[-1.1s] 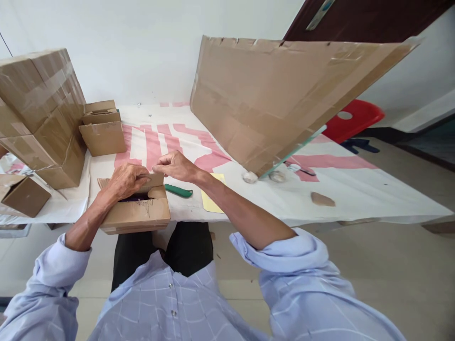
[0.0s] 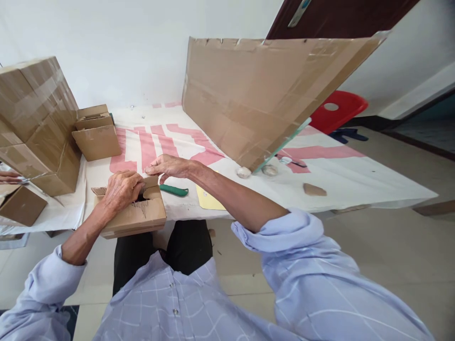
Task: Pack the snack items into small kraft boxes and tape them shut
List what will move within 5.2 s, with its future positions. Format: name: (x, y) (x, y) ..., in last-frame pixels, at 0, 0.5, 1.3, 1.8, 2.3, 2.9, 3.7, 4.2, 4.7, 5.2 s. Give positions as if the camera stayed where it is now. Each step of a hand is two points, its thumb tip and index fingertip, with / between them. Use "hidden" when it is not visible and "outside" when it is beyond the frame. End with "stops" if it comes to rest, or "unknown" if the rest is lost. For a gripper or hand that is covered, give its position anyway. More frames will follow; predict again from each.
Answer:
small kraft box: (132, 208) (132, 208) (130, 208) (132, 203) (135, 206) (133, 203) (139, 200) (146, 197) stops
strip of clear tape: (159, 178) (149, 171) (144, 173) (154, 165) (162, 162) (220, 171) (262, 166) (245, 164) hidden hidden
left hand: (140, 183)/(139, 187) (145, 178)/(143, 182) (141, 177)/(136, 184) (143, 173)/(140, 178) (149, 179)/(143, 185) (149, 177)/(149, 180) (154, 172)/(148, 176) (151, 173)/(149, 174) stops
right hand: (142, 179)/(157, 175) (137, 175)/(159, 175) (144, 170)/(149, 177) (142, 157)/(156, 170) (152, 162)/(162, 163) (219, 167)/(222, 175) (259, 163)/(256, 168) (245, 161)/(242, 166) (241, 169)/(239, 170) (245, 165)/(241, 169)

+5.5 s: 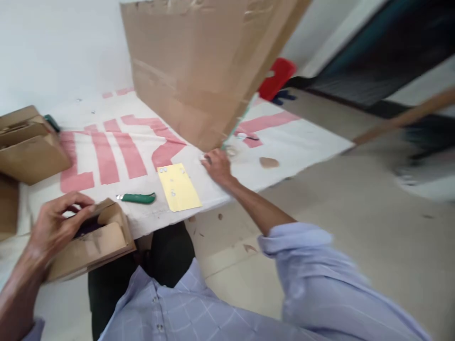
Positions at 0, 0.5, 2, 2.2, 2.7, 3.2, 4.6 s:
small kraft box: (91, 242) (87, 247) (85, 254) (84, 255) (82, 254) (83, 251) (86, 250)
left hand: (95, 208)/(92, 210) (97, 206)/(97, 209) (93, 214)/(91, 218) (93, 215)/(91, 219) (94, 215)/(92, 223) (96, 211)/(95, 213) (96, 203)/(99, 208)
right hand: (203, 161)/(202, 161) (199, 165)/(201, 163) (91, 212)/(110, 204) (94, 216)/(111, 206) (98, 208)/(114, 196) (94, 206)/(104, 207) (99, 203)/(103, 203)

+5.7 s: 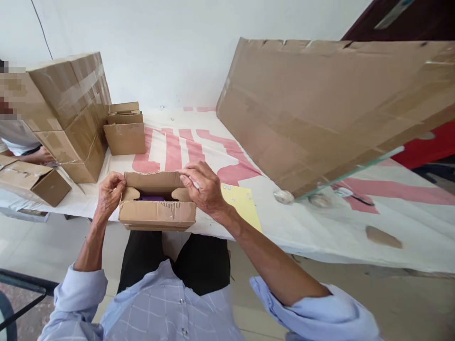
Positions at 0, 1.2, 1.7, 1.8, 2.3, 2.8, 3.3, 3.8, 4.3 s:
small kraft box: (157, 203) (143, 202) (148, 203) (148, 202) (144, 204) (146, 202) (150, 200) stops
purple tissue pack: (153, 199) (153, 199) (143, 202) (143, 202) (143, 202) (143, 199) (150, 168) (135, 147) (141, 141)
left hand: (128, 182)/(123, 183) (136, 208)/(131, 190) (117, 218)/(112, 186) (117, 228)/(110, 187) (133, 224)/(111, 183) (131, 221)/(112, 182) (118, 197)/(97, 153) (124, 146)/(123, 138) (132, 151)/(134, 136)
right hand: (182, 174)/(175, 174) (157, 204)/(156, 208) (157, 206)/(156, 199) (158, 206)/(155, 199) (158, 203)/(149, 197) (153, 200)/(145, 193) (161, 167)/(156, 156) (151, 146)/(142, 136) (153, 136)/(148, 137)

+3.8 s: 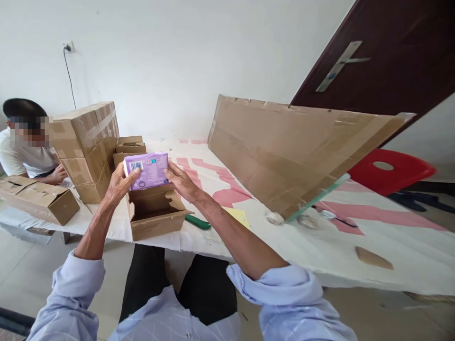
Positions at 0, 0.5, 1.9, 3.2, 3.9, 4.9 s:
small kraft box: (156, 214) (156, 214) (156, 214) (156, 214) (155, 216) (134, 187)
purple tissue pack: (146, 170) (150, 166) (142, 150) (152, 161) (137, 181) hidden
green utility knife: (198, 223) (198, 223) (198, 223) (198, 223) (198, 223) (189, 216)
left hand: (139, 169)/(137, 164) (143, 174)/(144, 163) (134, 155)/(128, 144) (148, 169)/(142, 150) (132, 185)/(128, 171) (141, 198)/(139, 206)
right hand: (161, 170)/(152, 163) (160, 163)/(156, 163) (159, 159)/(154, 153) (167, 174)/(163, 158) (167, 200)/(173, 200) (188, 215)/(187, 211)

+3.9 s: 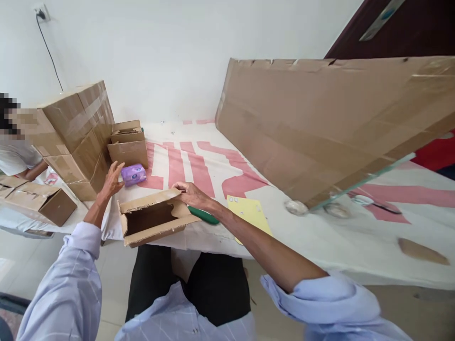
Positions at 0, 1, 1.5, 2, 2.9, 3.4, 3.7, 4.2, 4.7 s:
small kraft box: (154, 219) (130, 182) (132, 164) (134, 148) (130, 157) stops
green utility knife: (204, 216) (194, 209) (195, 208) (197, 204) (198, 213) (197, 213) (198, 213) (198, 213) (205, 215)
small kraft box: (43, 204) (43, 204) (43, 204) (43, 204) (43, 204) (57, 203) (87, 205) (140, 209) (165, 214)
left hand: (129, 179)/(124, 165) (140, 193)/(138, 201) unknown
right hand: (168, 197)/(175, 195) (193, 209)/(192, 204) (199, 217)/(197, 210) (201, 213)/(196, 206) (203, 218)/(199, 211) stops

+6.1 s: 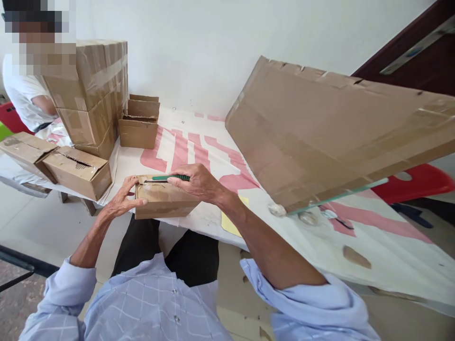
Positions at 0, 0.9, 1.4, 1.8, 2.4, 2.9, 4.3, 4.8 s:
green utility knife: (169, 178) (210, 174) (204, 204) (204, 204) hidden hidden hidden hidden
left hand: (146, 201)/(146, 182) (146, 202)/(146, 177) (146, 203)/(142, 195) (146, 203)/(148, 185) (148, 204)/(148, 183) (148, 203)/(149, 181) (141, 193)/(139, 162) (143, 204)/(139, 164)
right hand: (170, 179)/(167, 183) (208, 176)/(206, 178) (196, 175)/(189, 175) (175, 173)/(171, 168) (142, 177)/(142, 183) (143, 173)/(148, 181) (184, 210)/(186, 209) (174, 192)/(172, 189)

